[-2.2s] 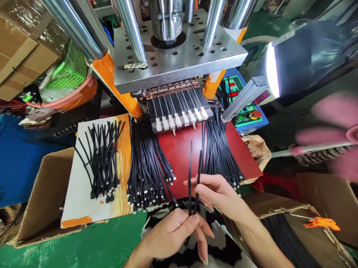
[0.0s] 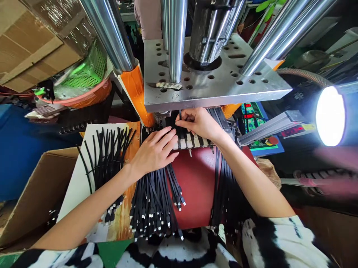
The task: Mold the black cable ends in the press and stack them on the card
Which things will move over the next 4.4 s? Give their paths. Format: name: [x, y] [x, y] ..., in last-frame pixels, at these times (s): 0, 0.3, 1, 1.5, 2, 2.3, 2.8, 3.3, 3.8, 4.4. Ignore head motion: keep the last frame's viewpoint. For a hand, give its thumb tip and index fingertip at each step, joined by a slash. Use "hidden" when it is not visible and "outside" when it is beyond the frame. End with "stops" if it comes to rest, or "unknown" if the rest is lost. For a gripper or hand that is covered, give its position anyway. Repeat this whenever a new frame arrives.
flat black cable: hidden hidden hidden [169, 206] [180, 211] [195, 220] [206, 205] [202, 214] [202, 223] [186, 178]
flat black cable: hidden hidden hidden [218, 181] [218, 193] [208, 210] [211, 209] [205, 214] [210, 225] [190, 178]
left hand: [177, 151]/[180, 139] [182, 154]/[181, 136] [172, 129]/[174, 118] outside/[174, 248] [195, 246]/[199, 260] [213, 244]/[218, 256] [208, 230]/[208, 212] [215, 202]/[211, 208] [235, 218]/[209, 205] [191, 140]/[187, 144]
right hand: [173, 124]/[180, 127] [183, 123]/[180, 121] [185, 124]/[180, 119] [172, 237]/[174, 250] [221, 239]/[209, 245] outside [205, 217]/[204, 233] [203, 212]/[201, 224] [201, 212]/[197, 225] [189, 209]/[200, 222]

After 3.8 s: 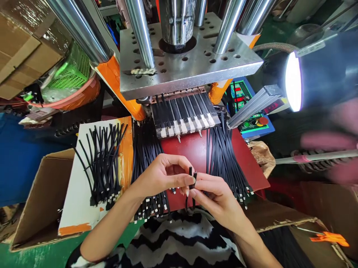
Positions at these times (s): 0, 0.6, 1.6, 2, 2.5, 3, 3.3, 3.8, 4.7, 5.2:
flat black cable: [187, 197] [175, 162] [173, 111] stops
flat black cable: [194, 197] [178, 162] [180, 114] [180, 108] [179, 108] stops
flat black cable: hidden hidden hidden hidden hidden [167, 164] [173, 179] [186, 181] [197, 188] [198, 193]
flat black cable: hidden hidden hidden hidden hidden hidden [209, 162] [209, 178] [203, 189] [205, 192]
left hand: [205, 183]/[190, 180] [175, 125]/[172, 130] [182, 138]/[183, 123] [186, 135]/[182, 118] [171, 104]/[173, 99] [180, 243]/[182, 221] [179, 225]/[181, 204] [196, 202]/[199, 209] [202, 184]/[204, 182] [207, 177]/[208, 184]
right hand: [186, 189]/[184, 200] [179, 189]/[190, 199] [172, 106]/[175, 108] [189, 115]/[178, 114] [181, 99]/[177, 99] [178, 185]/[177, 185] [185, 206]/[184, 207] [207, 210]/[203, 224] [195, 193]/[202, 209] [200, 190]/[195, 190]

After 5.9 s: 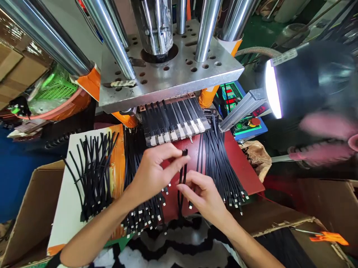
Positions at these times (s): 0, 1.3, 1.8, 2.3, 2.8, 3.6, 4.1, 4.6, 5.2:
flat black cable: [180, 186] [182, 116] [181, 111] [177, 113] [174, 115] stops
flat black cable: [183, 186] [187, 114] [187, 110] [184, 112] [180, 114] stops
flat black cable: hidden hidden hidden hidden [162, 162] [178, 176] [200, 192] [191, 200] [192, 201]
flat black cable: hidden hidden hidden hidden hidden [176, 179] [202, 189] [200, 198] [199, 203]
left hand: [187, 153]/[182, 164] [183, 140]/[184, 127] [192, 140]/[183, 120] [174, 100]/[175, 100] [169, 232]/[174, 228] [184, 197]/[184, 199] [199, 217]/[205, 226] [207, 185]/[209, 194] [220, 189]/[201, 191]
right hand: [176, 188]/[185, 200] [173, 112]/[186, 113] [190, 113]/[180, 112] unknown

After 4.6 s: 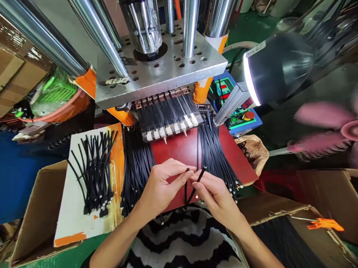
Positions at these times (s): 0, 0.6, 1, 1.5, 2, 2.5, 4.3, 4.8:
flat black cable: [186, 190] [187, 190] [185, 157] [187, 115] [188, 109] hidden [186, 106] hidden
flat black cable: [195, 188] [193, 192] [188, 157] [191, 114] [194, 110] hidden [192, 104] hidden
left hand: [196, 170]/[199, 179] [205, 170]/[191, 176] [183, 114]/[178, 121] [185, 129]/[190, 119] [196, 133]/[192, 117] [183, 104]/[178, 98] [157, 210]/[157, 215] [159, 209]/[159, 211]
right hand: [191, 183]/[186, 193] [188, 179]/[192, 195] [188, 179]/[202, 189] [180, 104]/[189, 110] [183, 102]/[187, 102] [191, 102]/[180, 97] [225, 187]/[229, 191] [226, 189]/[227, 188]

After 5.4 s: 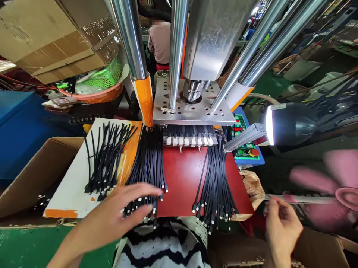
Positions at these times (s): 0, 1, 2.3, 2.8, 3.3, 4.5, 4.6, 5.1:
flat black cable: hidden hidden [121, 227] [147, 189] hidden hidden hidden hidden
bunch of black cables: hidden hidden hidden [137, 164] [137, 166] [121, 166] [116, 167] [140, 168]
left hand: [146, 206]/[157, 196] [194, 146]/[188, 131] outside [150, 194]/[143, 218] [148, 162]/[139, 171] [131, 156]/[115, 171] [128, 154]/[114, 169] [149, 156]/[147, 154]
right hand: [268, 199]/[266, 198] [237, 177]/[234, 176] stops

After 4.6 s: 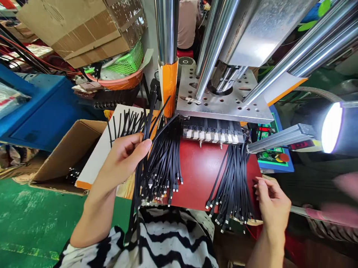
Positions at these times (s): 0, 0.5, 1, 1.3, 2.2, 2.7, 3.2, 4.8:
bunch of black cables: [143, 153] [158, 157] [155, 158] [154, 155] [147, 144] [155, 157] stops
bunch of molded black cables: [213, 125] [213, 125] [213, 125] [213, 125] [213, 125] [213, 125] [203, 119] [204, 208]
left hand: [154, 141]/[139, 155] [167, 146]/[165, 144] [162, 146]/[159, 153] [160, 143]/[157, 152] [155, 137]/[143, 149] [162, 146]/[161, 144] [160, 148]/[160, 145] [221, 259]/[213, 264]
right hand: [259, 180]/[256, 180] [258, 179]/[255, 180] [258, 179]/[254, 180] [257, 179]/[254, 180] [258, 180]/[255, 180] [256, 179]/[253, 179] [219, 121]/[216, 113] [310, 232]/[295, 232]

